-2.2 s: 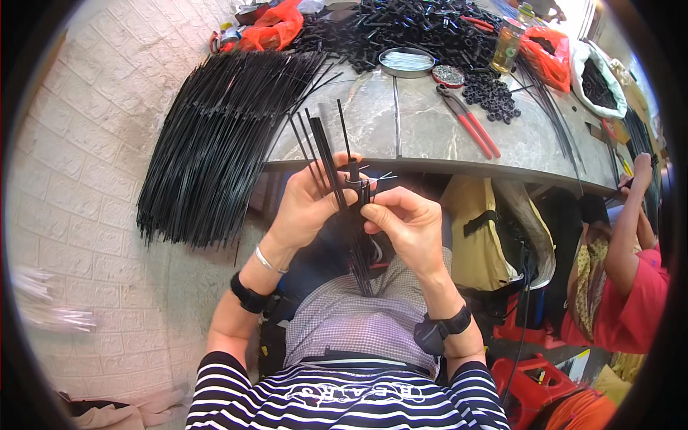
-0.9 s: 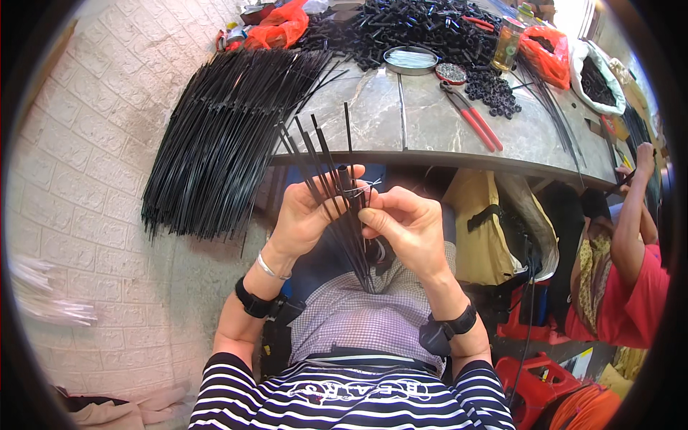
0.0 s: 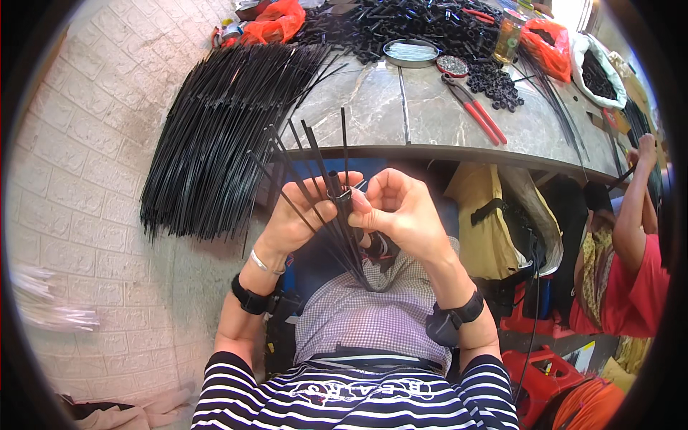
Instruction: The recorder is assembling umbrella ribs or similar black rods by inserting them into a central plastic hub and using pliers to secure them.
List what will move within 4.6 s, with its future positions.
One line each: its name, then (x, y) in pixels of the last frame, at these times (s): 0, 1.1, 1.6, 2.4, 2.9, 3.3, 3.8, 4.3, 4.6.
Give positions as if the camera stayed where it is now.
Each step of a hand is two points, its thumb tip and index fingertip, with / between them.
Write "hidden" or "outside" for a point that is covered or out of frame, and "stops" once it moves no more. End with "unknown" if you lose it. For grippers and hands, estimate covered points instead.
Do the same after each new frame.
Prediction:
black umbrella rib assembly: (338, 213) (332, 191) (391, 215) (241, 119) (326, 130) (337, 138) (347, 138) (359, 146) (355, 156)
red-handled pliers: (473, 106) (473, 106) (473, 106) (473, 106) (467, 100) (410, 153) (411, 154) (418, 197) (415, 214)
left hand: (336, 208)/(348, 172) (307, 206)/(360, 144) (389, 283)/(404, 152) (194, 102)/(257, 81) (295, 111)/(354, 119) (309, 111)/(367, 118) (321, 108)/(375, 119) (341, 130)/(392, 139) (333, 142)/(392, 144)
right hand: (351, 210)/(368, 202) (364, 223)/(387, 153) (414, 230)/(412, 234) (463, 133)/(467, 121) (470, 117)/(469, 113) (435, 181)/(424, 145) (449, 178)/(433, 136) (431, 236)/(441, 207) (426, 264)/(428, 247)

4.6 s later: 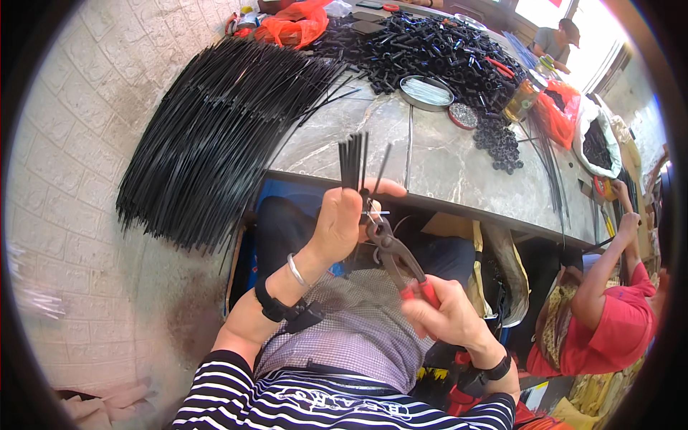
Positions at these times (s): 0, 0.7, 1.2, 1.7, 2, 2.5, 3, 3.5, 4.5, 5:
black umbrella rib assembly: (360, 204) (348, 200) (342, 201) (340, 198) (344, 196) (345, 197) (354, 205) (337, 188) (376, 210) (388, 200)
red-handled pliers: (402, 263) (397, 252) (395, 248) (384, 256) (387, 249) (387, 246) (390, 251) (454, 169) (452, 180) (452, 180)
left hand: (346, 193)/(395, 194) (334, 191)/(382, 191) (325, 193)/(374, 193) (309, 180)/(379, 207) (324, 185)/(372, 208) (324, 183)/(377, 203) (350, 191)/(381, 210) (311, 176)/(371, 195) (377, 212)/(368, 147) (387, 212)/(386, 191)
right hand: (405, 313)/(409, 296) (409, 289)/(425, 261) (405, 287)/(422, 260) (418, 290)/(384, 299) (404, 286)/(397, 246) (406, 282)/(407, 286) (410, 286)/(418, 289) (460, 197)/(468, 177) (363, 270)/(354, 261) (394, 189)/(384, 159)

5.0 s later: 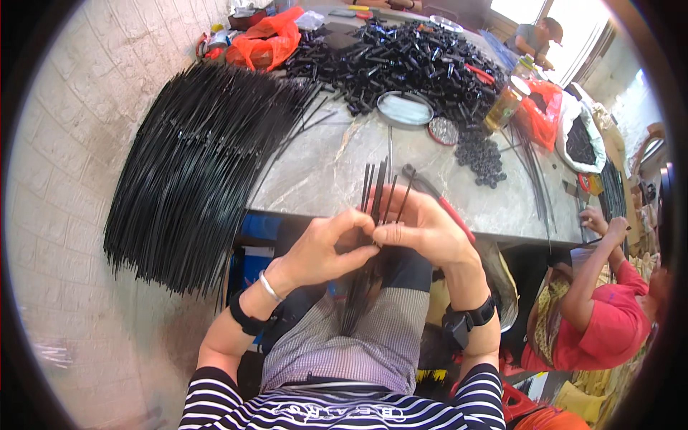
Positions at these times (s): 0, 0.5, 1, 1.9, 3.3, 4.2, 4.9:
black umbrella rib assembly: (371, 242) (363, 238) (361, 232) (350, 231) (340, 256) (335, 254) (343, 257)
left hand: (370, 251)/(368, 232) (363, 245)/(359, 225) (361, 239)/(360, 223) (349, 243)/(345, 234) (351, 246)/(336, 189) (341, 242)/(333, 215) (346, 243)/(340, 217)
right hand: (376, 234)/(364, 200) (369, 222)/(350, 195) (358, 218)/(342, 189) (379, 67)/(393, 65) (333, 199)/(354, 199) (334, 209)/(336, 194) (349, 201)/(348, 191)

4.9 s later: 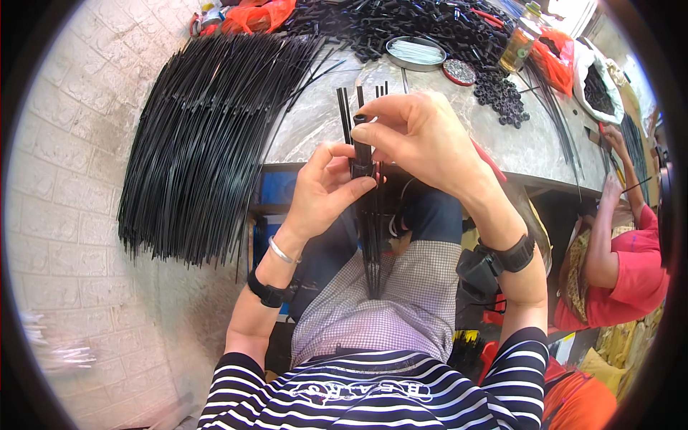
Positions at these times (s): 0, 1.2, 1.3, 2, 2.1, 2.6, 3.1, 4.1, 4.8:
black umbrella rib assembly: (369, 199) (371, 197) (371, 199) (376, 204) (377, 204) (387, 203) (391, 202) (389, 204) (383, 206)
black plastic tubular hub: (362, 146) (363, 145) (364, 145) (379, 146) (379, 145) (385, 144) (387, 143) (377, 145) (364, 147)
left hand: (370, 182)/(361, 155) (365, 178)/(365, 145) (366, 178)/(366, 145) (361, 181)/(377, 153) (365, 183)/(380, 157) (368, 180)/(385, 152) (379, 183)/(391, 151) (376, 177)/(385, 151) (367, 179)/(370, 150)
right hand: (369, 130)/(366, 123) (375, 190)/(381, 150) (369, 193)/(375, 159) (380, 192)/(386, 177) (381, 192)/(387, 176) (390, 191)/(392, 181) (393, 193)/(395, 179) (393, 191)/(392, 179) (382, 185)/(382, 179)

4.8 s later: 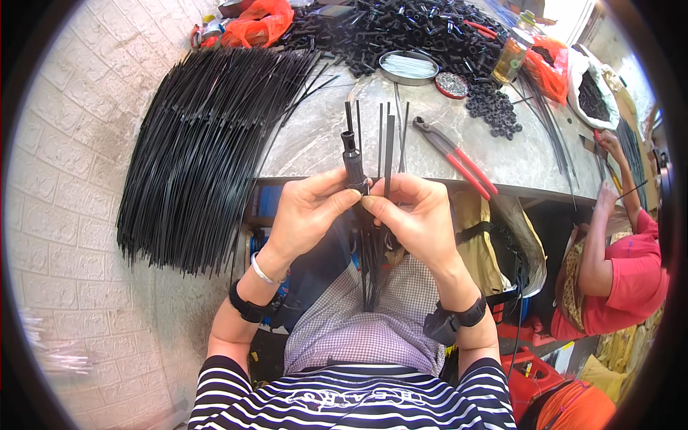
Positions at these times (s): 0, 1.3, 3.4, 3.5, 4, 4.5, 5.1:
black umbrella rib assembly: (371, 220) (371, 230) (374, 240) (371, 246) (369, 263) (385, 251) (396, 243)
black plastic tubular hub: (353, 162) (347, 169) (338, 189) (334, 194) (345, 216) (360, 192) (368, 179)
left hand: (356, 194)/(359, 165) (349, 202)/(353, 169) (338, 223)/(340, 186) (334, 226)/(336, 192) (343, 257)/(350, 219) (359, 225)/(341, 172) (366, 213)/(372, 180)
right hand: (370, 200)/(370, 193) (367, 210)/(371, 203) (363, 231)/(364, 215) (359, 235)/(364, 222) (361, 257)/(345, 208) (371, 239)/(367, 223) (380, 231)/(396, 211)

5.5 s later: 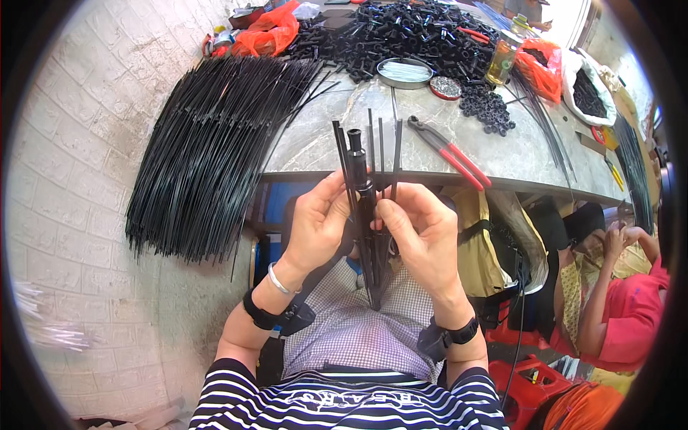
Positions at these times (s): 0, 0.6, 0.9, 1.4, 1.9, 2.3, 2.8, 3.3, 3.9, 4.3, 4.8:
black umbrella rib assembly: (371, 224) (364, 231) (362, 235) (362, 236) (346, 240) (317, 230) (326, 236) (327, 234) (326, 238) (326, 243) (312, 258)
black plastic tubular hub: (358, 160) (352, 169) (345, 177) (346, 173) (330, 172) (318, 164) (330, 175) (326, 171) (315, 175) (311, 179) (299, 200)
left hand: (354, 193)/(361, 168) (347, 203)/(354, 176) (342, 210)/(353, 183) (315, 208)/(352, 171) (280, 206)/(340, 176) (311, 190)/(337, 171) (316, 199)/(339, 176) (311, 195)/(347, 177) (297, 190)/(345, 177) (312, 201)/(352, 180) (268, 215)/(338, 188)
right hand: (377, 210)/(380, 192) (367, 214)/(370, 203) (361, 221)/(365, 215) (357, 203)/(374, 202) (343, 213)/(355, 207) (315, 250)/(321, 217) (342, 218)/(351, 214) (338, 208)/(343, 205) (336, 212)/(339, 206) (336, 218)/(336, 213) (322, 241)/(323, 234)

